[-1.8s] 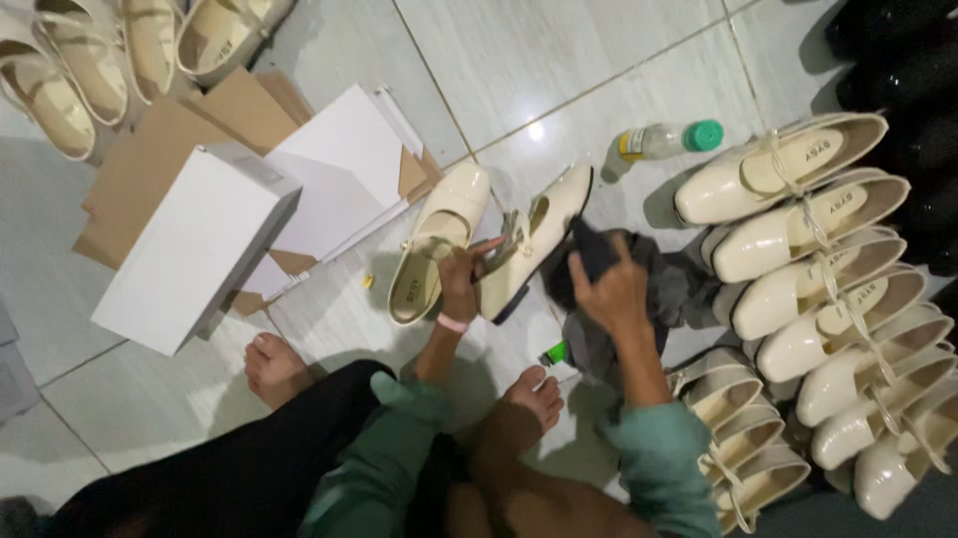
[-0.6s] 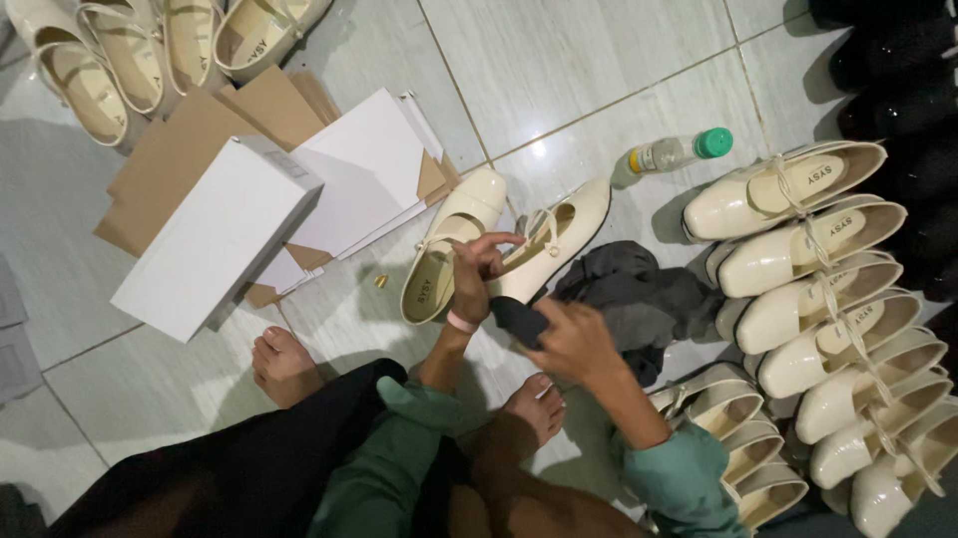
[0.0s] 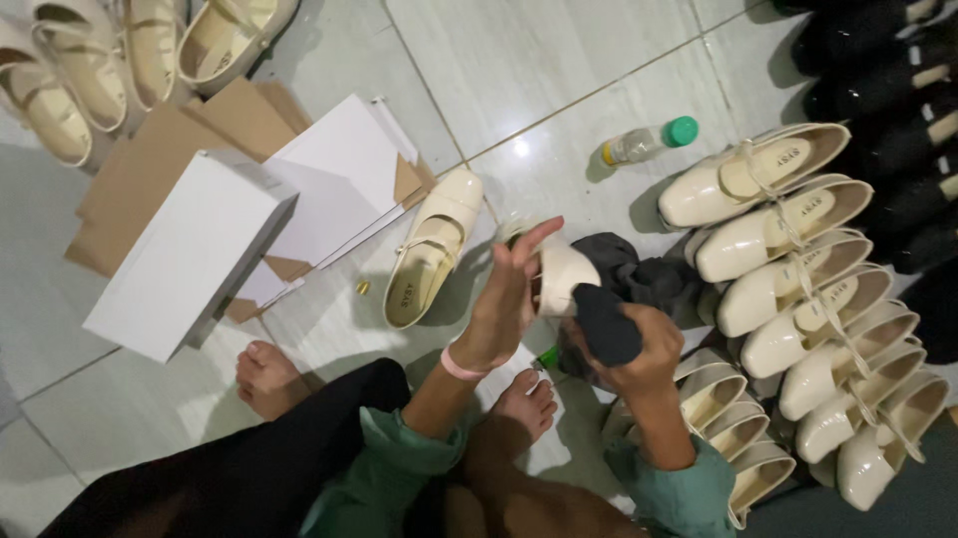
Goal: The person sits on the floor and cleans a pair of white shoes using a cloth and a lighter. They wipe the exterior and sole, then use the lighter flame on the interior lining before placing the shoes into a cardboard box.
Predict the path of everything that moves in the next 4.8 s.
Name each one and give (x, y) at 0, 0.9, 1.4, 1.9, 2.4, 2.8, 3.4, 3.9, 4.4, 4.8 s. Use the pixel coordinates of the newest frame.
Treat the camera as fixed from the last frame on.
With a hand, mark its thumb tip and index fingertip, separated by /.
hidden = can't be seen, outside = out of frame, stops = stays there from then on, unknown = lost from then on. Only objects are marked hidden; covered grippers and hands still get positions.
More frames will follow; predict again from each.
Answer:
cream Mary Jane shoe: (554, 272) (523, 249) (563, 173) (515, 267) (505, 256) (506, 262) (515, 282) (507, 286) (512, 286) (529, 283)
dark grey cloth: (626, 294) (617, 294) (626, 287) (627, 284) (619, 289) (600, 294) (620, 291) (626, 294) (626, 300) (626, 311)
left hand: (492, 249)/(556, 228) (421, 245)/(497, 218) (541, 225)/(538, 199) (537, 307)/(525, 231) (517, 293)/(510, 247) (516, 298)/(516, 251) (537, 306)/(536, 239) (532, 347)/(529, 310) (519, 317)/(523, 315) (511, 276)/(524, 249)
right hand: (573, 324)/(610, 310) (528, 307)/(552, 286) (521, 260)/(539, 236) (530, 256)/(556, 259) (535, 276)/(552, 265) (552, 241)/(575, 240) (550, 240)/(567, 237) (579, 260)/(598, 280) (578, 283)/(597, 296) (582, 334)/(604, 344)

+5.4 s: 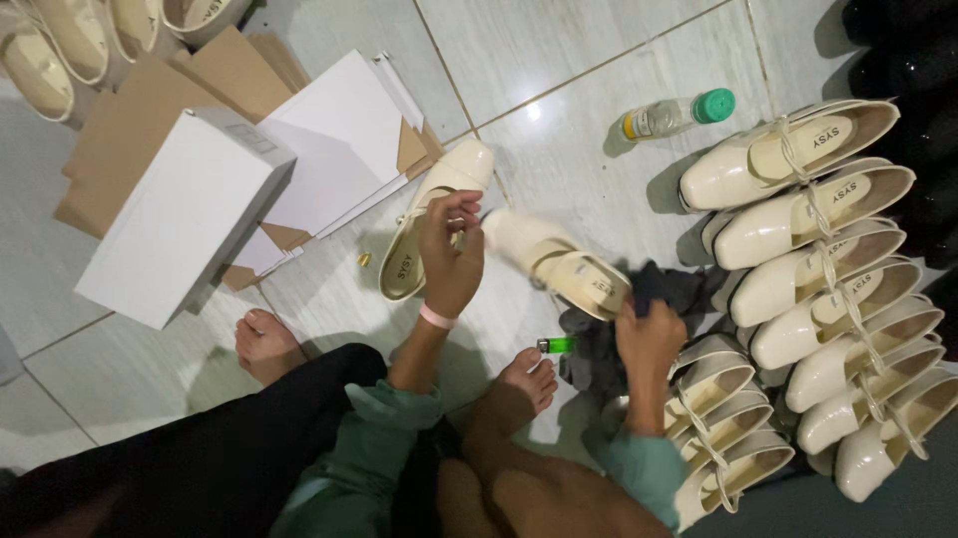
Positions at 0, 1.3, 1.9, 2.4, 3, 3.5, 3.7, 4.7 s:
cream Mary Jane shoe: (557, 263) (592, 221) (597, 229) (611, 224) (572, 222) (570, 220) (548, 210) (544, 216)
dark grey cloth: (629, 321) (654, 298) (667, 314) (695, 317) (699, 237) (676, 245) (687, 243) (679, 247)
clear bottle with green cap: (677, 115) (677, 115) (677, 115) (677, 115) (666, 118) (664, 123) (708, 139) (698, 124)
left hand: (475, 228)/(478, 200) (551, 280)/(552, 228) (554, 284)/(554, 237) (627, 295)/(610, 243) (541, 267)/(555, 233) (544, 282)/(542, 274) (509, 255)/(518, 267) (557, 235)/(544, 198)
right hand: (625, 294)/(645, 309) (570, 279)/(584, 273) (583, 268)/(598, 268) (720, 284)/(724, 274) (689, 107)/(723, 96) (720, 110)/(742, 117) (793, 143)/(786, 132) (682, 182)/(700, 170)

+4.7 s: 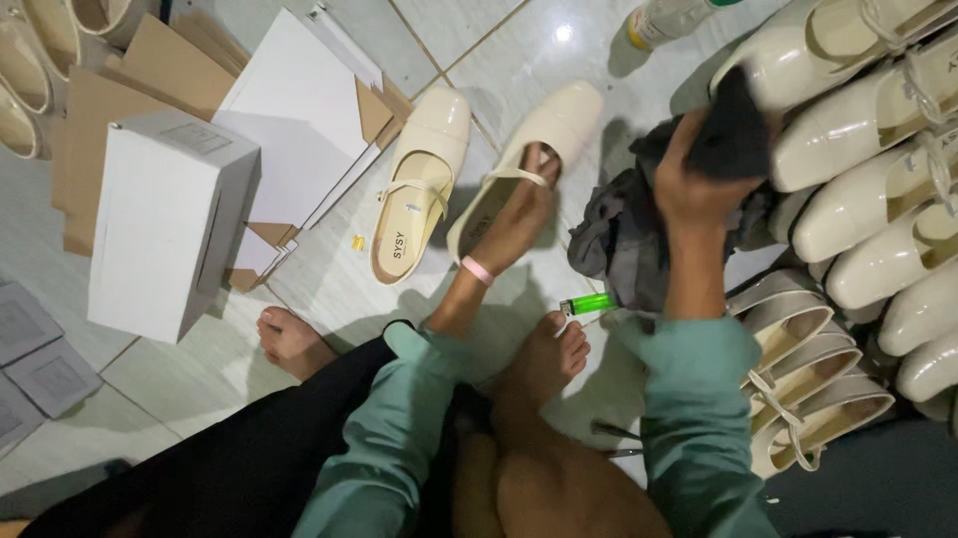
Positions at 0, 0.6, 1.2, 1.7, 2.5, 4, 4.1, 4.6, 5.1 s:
cream Mary Jane shoe: (527, 172) (541, 184) (552, 221) (565, 216) (577, 216) (546, 340) (544, 341) (653, 285) (697, 266)
dark grey cloth: (659, 202) (696, 209) (703, 204) (714, 217) (755, 309) stops
green lighter: (588, 303) (588, 303) (588, 303) (588, 303) (588, 303) hidden (689, 302) (774, 361) (772, 385)
left hand: (548, 191)/(534, 147) (499, 170)/(550, 160) (628, 283)/(603, 197) (625, 276)/(603, 210) (676, 319)/(671, 252) (650, 469)/(637, 427) (653, 474)/(643, 430) (701, 445)/(648, 376) (687, 428)/(678, 376)
right hand: (687, 105)/(710, 85) (589, 180)/(615, 195) (632, 187)/(659, 200) (657, 215)/(664, 195) (682, 335)/(723, 341) (649, 303)/(648, 273) (699, 315)/(674, 282) (731, 378)/(785, 314) (738, 395)/(793, 337)

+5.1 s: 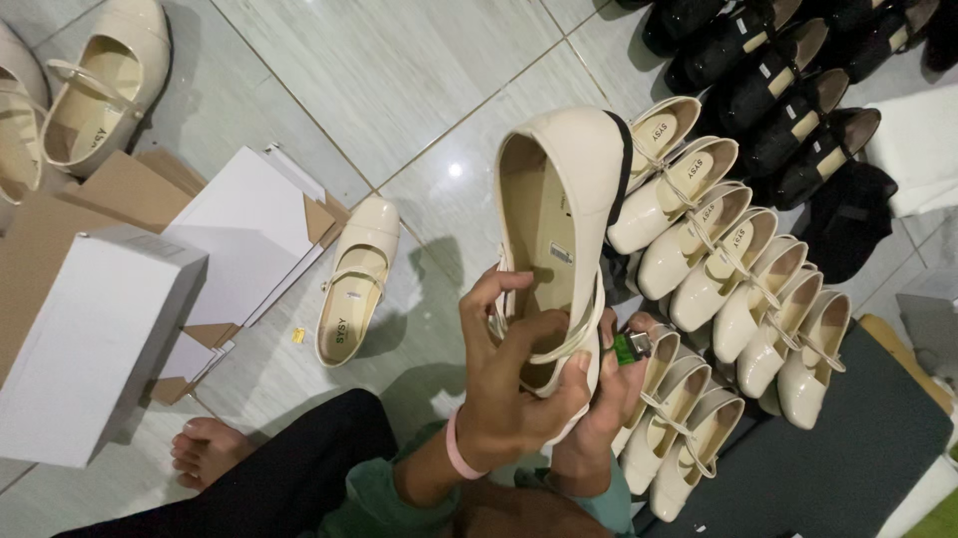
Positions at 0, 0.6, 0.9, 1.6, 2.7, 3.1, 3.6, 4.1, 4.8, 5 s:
cream Mary Jane shoe: (554, 254) (549, 239) (490, 245) (470, 268) (460, 229) (463, 238) (500, 298) (513, 329) (540, 312) (542, 323)
green lighter: (629, 347) (613, 339) (614, 343) (583, 347) (588, 328) (580, 334) (578, 335) (587, 344) (600, 357) (605, 365)
left hand: (576, 360)/(561, 319) (562, 354)/(554, 320) (546, 342)/(518, 326) (525, 322)/(520, 307) (516, 298)/(503, 287) (518, 314)/(508, 302) (524, 344)/(535, 327) (528, 375)/(524, 356) (541, 359)/(552, 313) (536, 376)/(559, 336)
right hand: (611, 356)/(632, 315) (650, 346)/(626, 311) (640, 340)/(612, 321) (623, 323)/(562, 329) (613, 290)/(581, 336) (591, 297)/(576, 345) (588, 305)/(578, 353) (594, 303)/(564, 335) (582, 366)/(583, 344) (583, 392)/(586, 359)

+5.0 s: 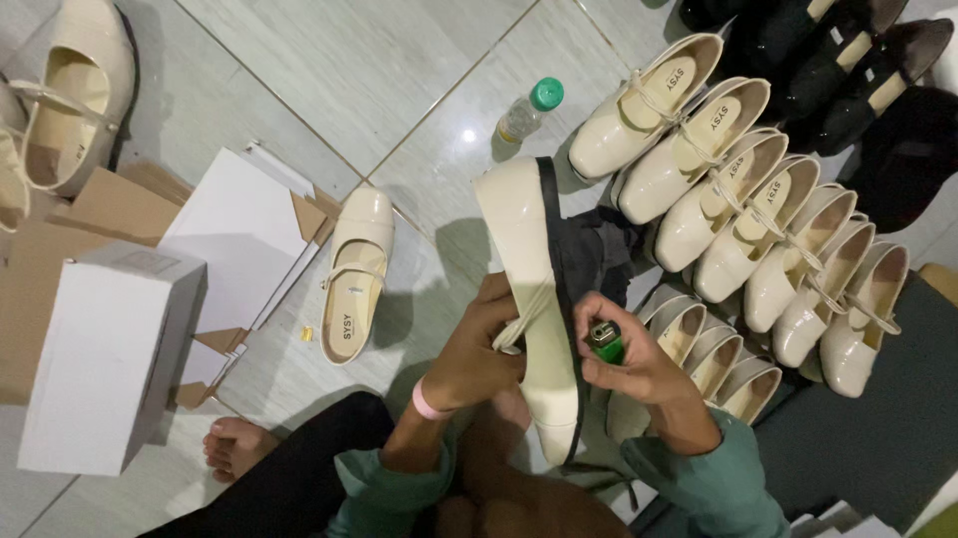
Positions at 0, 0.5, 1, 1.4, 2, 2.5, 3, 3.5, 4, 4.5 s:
cream Mary Jane shoe: (536, 303) (535, 327) (539, 328) (539, 329) (549, 333) (541, 335) (551, 335) (574, 310) (539, 300) (559, 288)
green lighter: (606, 342) (624, 376) (621, 362) (622, 361) (630, 378) (628, 396) (619, 363) (618, 351) (625, 347) (622, 339)
left hand: (532, 359)/(554, 317) (546, 404)/(564, 357) (546, 400)/(571, 350) (546, 401)/(571, 347) (559, 409)/(583, 360) (563, 426)/(583, 384) (557, 411)/(563, 384) (575, 388)/(564, 354) (500, 332)/(524, 293) (558, 341)/(551, 318)
right hand: (583, 373)/(586, 338) (591, 411)/(595, 381) (600, 405)/(604, 361) (613, 413)/(609, 363) (601, 429)/(598, 383) (603, 439)/(597, 394) (618, 401)/(608, 367) (602, 388)/(578, 334) (593, 364)/(613, 341) (632, 346)/(611, 333)

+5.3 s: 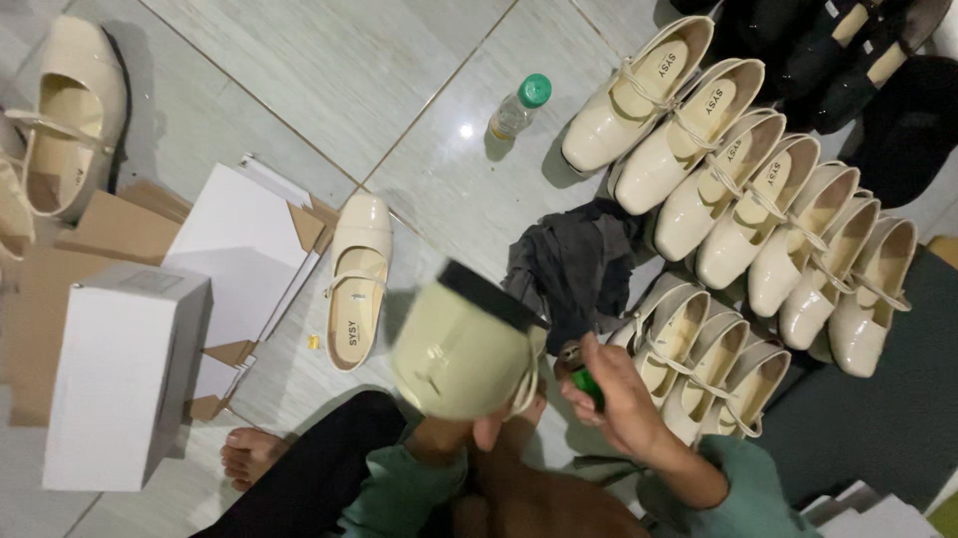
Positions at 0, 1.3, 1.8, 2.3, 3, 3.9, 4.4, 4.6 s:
cream Mary Jane shoe: (469, 344) (488, 427) (478, 299) (585, 329) (576, 353) (568, 340) (565, 346) (572, 340)
green lighter: (581, 377) (565, 369) (590, 330) (629, 350) (627, 376) (631, 368) (628, 380) (629, 358)
left hand: (521, 379)/(503, 338) (507, 375)/(500, 339) (512, 356)/(507, 320) (576, 392)/(597, 335) (605, 402)/(581, 291) (592, 396)/(574, 293) (603, 412)/(595, 317) (591, 391)/(588, 310)
right hand: (594, 339)/(576, 387) (563, 333)/(589, 395) (556, 350)/(533, 302) (604, 388)/(595, 332) (610, 409)/(591, 334) (609, 413)/(611, 373) (606, 421)/(594, 379) (618, 402)/(600, 351)

